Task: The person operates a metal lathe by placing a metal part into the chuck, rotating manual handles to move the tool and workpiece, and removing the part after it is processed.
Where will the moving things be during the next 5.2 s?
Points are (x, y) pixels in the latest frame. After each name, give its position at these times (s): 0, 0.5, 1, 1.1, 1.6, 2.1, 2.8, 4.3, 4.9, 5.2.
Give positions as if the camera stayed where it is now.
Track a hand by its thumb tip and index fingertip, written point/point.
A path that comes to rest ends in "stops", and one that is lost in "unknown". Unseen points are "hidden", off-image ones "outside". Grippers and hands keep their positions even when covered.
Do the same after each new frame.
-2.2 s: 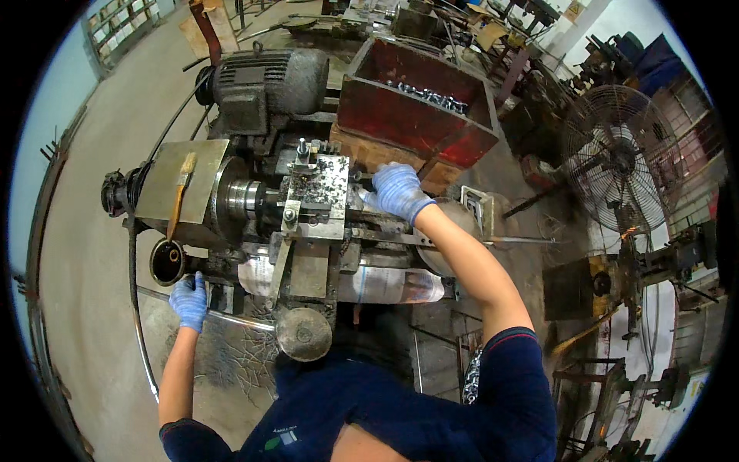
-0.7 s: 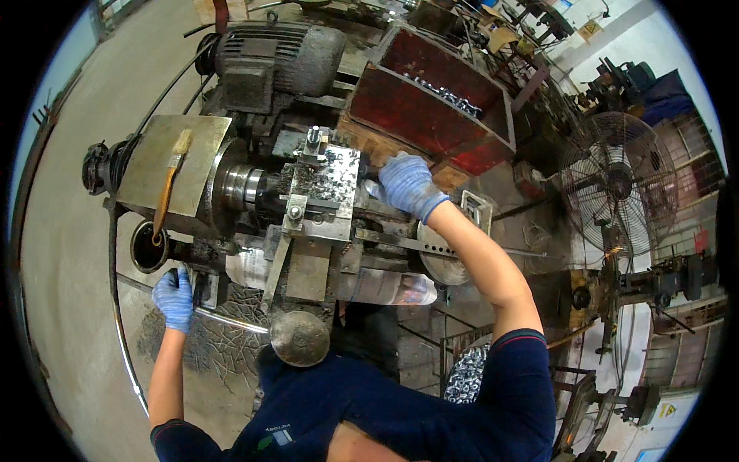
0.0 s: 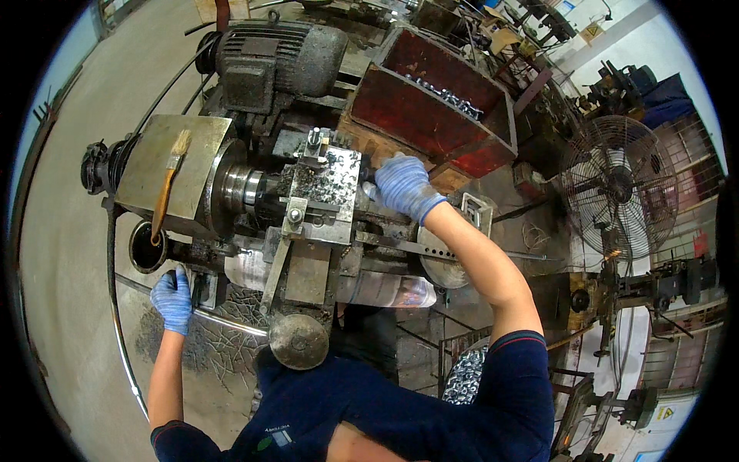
cross-slide lever with round hub: (214, 318) (214, 318) (211, 319) (210, 320) (208, 315) (209, 312) (210, 316) (197, 302) (189, 290) (187, 287)
left hand: (178, 266)/(177, 287) (178, 266)/(177, 287) (178, 266)/(175, 288) (177, 267)/(175, 289) (178, 264)/(176, 285) (178, 262)/(177, 282) (177, 263)/(176, 283) (175, 253)/(169, 268) (169, 245)/(164, 255) (173, 244)/(162, 254)
right hand: (378, 188)/(387, 183) (366, 191)/(378, 185) (364, 166)/(381, 155) (365, 162)/(378, 150) (371, 143)/(392, 141) (364, 186)/(388, 185) (369, 185)/(385, 182) (476, 205)/(481, 212) (516, 293)/(511, 299) (508, 349)/(507, 357)

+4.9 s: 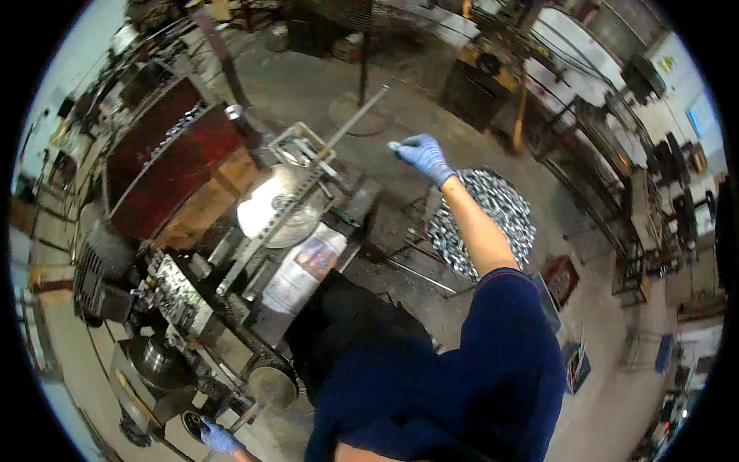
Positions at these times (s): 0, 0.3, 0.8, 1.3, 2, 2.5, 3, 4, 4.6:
cross-slide lever with round hub: (240, 420) (239, 420) (250, 407) (229, 439) stops
small silver metal part: hidden hidden hidden (367, 234) (258, 334) (250, 345) hidden hidden hidden
left hand: (201, 415)/(210, 422) (203, 412)/(210, 422) (210, 409)/(214, 419) (212, 382)/(223, 382) (244, 359)/(252, 345) (233, 363)/(245, 361) outside outside outside
right hand: (390, 148)/(399, 153) (459, 181)/(472, 184) (450, 202)/(456, 189) (364, 244)/(364, 241) (271, 371)/(257, 364) (261, 392)/(251, 380) (189, 355)/(186, 328) (186, 362)/(183, 331) (195, 368)/(192, 350)

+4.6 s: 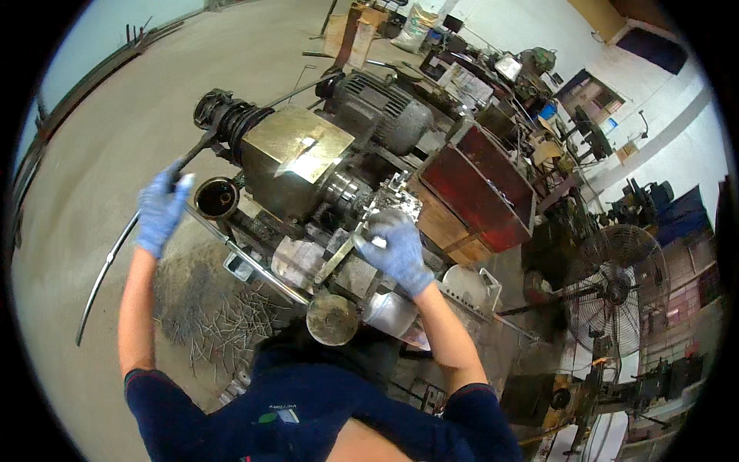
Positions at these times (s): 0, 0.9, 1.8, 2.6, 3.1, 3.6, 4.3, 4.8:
straight steel feed lever: (520, 328) (520, 328) (507, 326) (482, 370) (475, 384) stops
sliding tool post block: (396, 203) (396, 203) (396, 203) (398, 218) (379, 215) stops
left hand: (188, 183)/(180, 162) (345, 223)/(341, 217) (184, 244)/(184, 257) (198, 248)/(194, 246) (201, 208)/(203, 216) (203, 210)/(207, 218) (203, 209)/(206, 215) (203, 208)/(204, 213)
right hand: (356, 241)/(370, 238) (412, 344)/(416, 345) (503, 336)/(515, 327) (494, 411)/(498, 415) (480, 436)/(485, 441) (478, 440)/(483, 446) (477, 442)/(481, 447) (474, 444)/(481, 448)

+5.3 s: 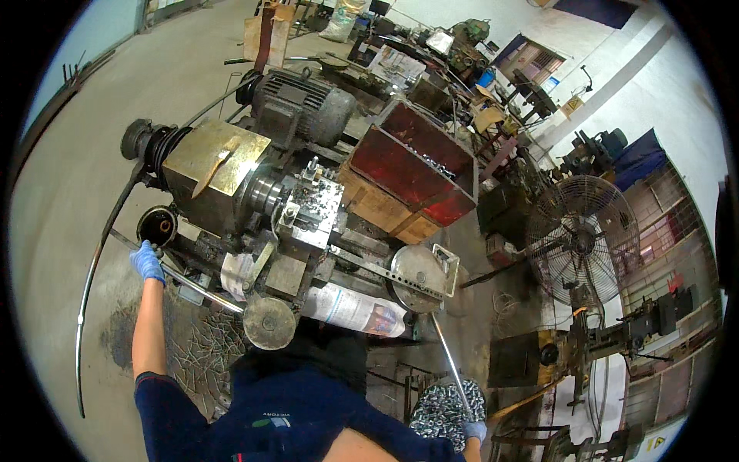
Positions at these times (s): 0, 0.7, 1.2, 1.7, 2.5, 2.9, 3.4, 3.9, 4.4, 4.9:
straight steel feed lever: (451, 365) (451, 366) (451, 367) (450, 368) (446, 370) (443, 369) (465, 343) (478, 298) stops
left hand: (146, 238)/(147, 242) (145, 238)/(147, 240) (145, 238)/(146, 240) (145, 238)/(145, 241) (143, 238)/(145, 240) (142, 239)/(144, 240) (141, 243)/(144, 246) (135, 259)/(141, 260) (195, 285)/(188, 283) (185, 297)/(181, 295)
right hand: (463, 421)/(476, 426) (464, 424)/(473, 429) (465, 425)/(472, 431) (463, 427)/(470, 432) (459, 428)/(466, 435) (456, 426)/(463, 431) (475, 357)/(482, 359) (456, 317)/(471, 314) (389, 306)/(392, 312) (285, 245)/(287, 250)

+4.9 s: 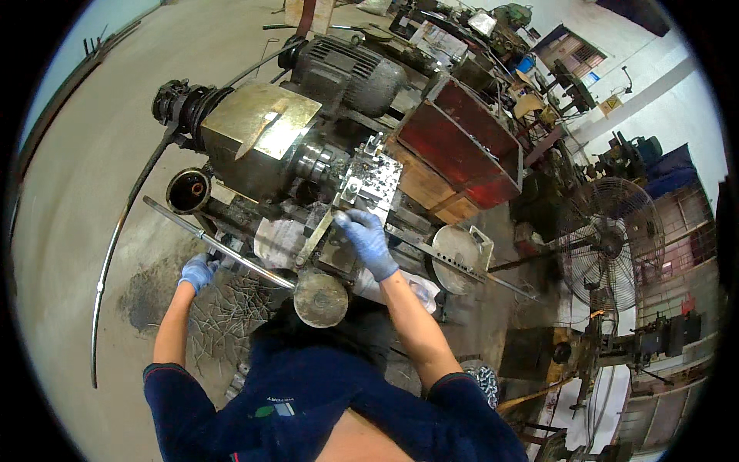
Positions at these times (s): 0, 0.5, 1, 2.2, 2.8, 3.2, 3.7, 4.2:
long curved clamping lever: (113, 237) (113, 237) (153, 217) (242, 249) stops
small silver metal part: (339, 172) (339, 172) hidden (338, 260) (358, 277) (362, 283) (374, 303) (372, 301)
steel gauge pin: hidden hidden hidden hidden hidden (459, 301) (418, 312) (414, 310)
left hand: (216, 265)/(211, 263) (144, 232)/(145, 224) (152, 266)/(141, 278) (355, 256)/(352, 264) (367, 267)/(378, 281) (368, 268)/(380, 283) (384, 288)/(391, 302) (384, 292)/(386, 298)
right hand: (341, 219)/(340, 224) (354, 201)/(359, 196) (307, 180)/(332, 174) (425, 299)/(432, 298) (439, 290)/(447, 289) (453, 299)/(464, 300) (423, 351)/(424, 326) (406, 346)/(420, 319)

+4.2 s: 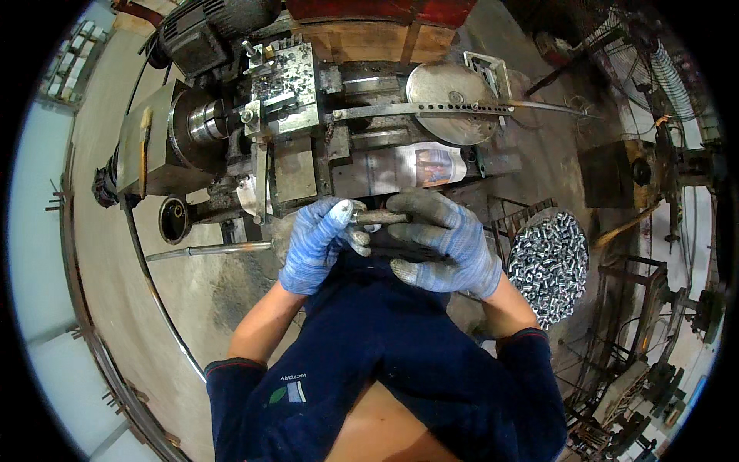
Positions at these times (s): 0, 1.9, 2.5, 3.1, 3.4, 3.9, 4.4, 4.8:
small silver metal part: (353, 216) outside hidden hidden hidden hidden hidden hidden
small silver metal part: hidden hidden hidden hidden hidden hidden (388, 191) (359, 182)
steel gauge pin: (383, 217) (463, 200) (481, 147) hidden hidden hidden hidden hidden
left hand: (344, 208)/(361, 207) outside (204, 108)/(209, 91) (221, 204)/(219, 200) (228, 209)/(223, 210) (234, 207)/(229, 210) (362, 180)/(375, 192) (341, 182)/(375, 184)
right hand: (398, 268)/(394, 228) (465, 227)/(467, 204) (475, 147)/(485, 142) (539, 220)/(548, 222) (538, 214)/(551, 211) (545, 215)/(558, 215) (407, 230)/(410, 196) (360, 239)/(349, 202)

